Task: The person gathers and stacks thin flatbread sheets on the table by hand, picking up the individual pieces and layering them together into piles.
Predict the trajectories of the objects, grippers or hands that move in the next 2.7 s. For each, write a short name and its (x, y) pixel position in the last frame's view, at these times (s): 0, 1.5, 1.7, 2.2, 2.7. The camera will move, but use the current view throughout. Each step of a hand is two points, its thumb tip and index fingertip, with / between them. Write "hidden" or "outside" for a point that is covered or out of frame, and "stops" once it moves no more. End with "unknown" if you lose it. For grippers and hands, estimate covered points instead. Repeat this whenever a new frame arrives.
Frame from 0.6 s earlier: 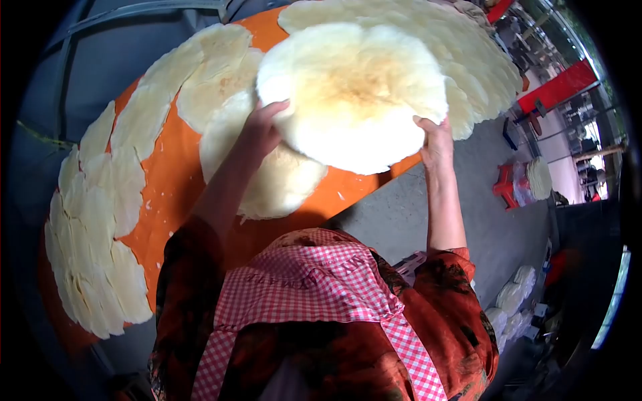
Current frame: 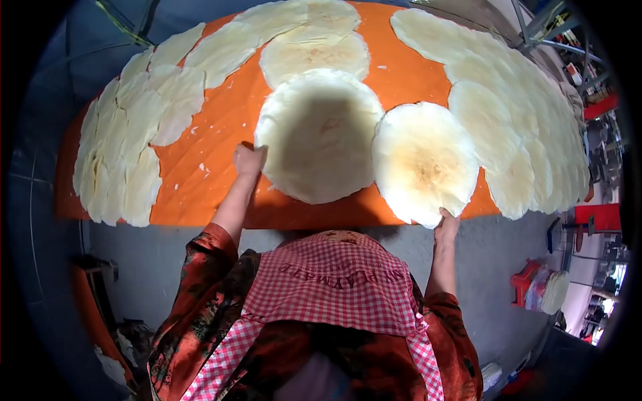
stack of white flatbreads with browned center: (425, 163) (389, 166) stops
large stack of pale flatbreads: (319, 136) (232, 145) (233, 145) (231, 146) (208, 145)
left hand: (266, 146)/(246, 146) (180, 165)/(185, 159) (177, 166)/(184, 161) (179, 178)/(185, 178) (180, 185)/(184, 166)
right hand: (440, 210)/(451, 199) (389, 217)/(392, 214) (396, 224)/(401, 230) (314, 167)/(336, 145) (236, 188)/(219, 172)

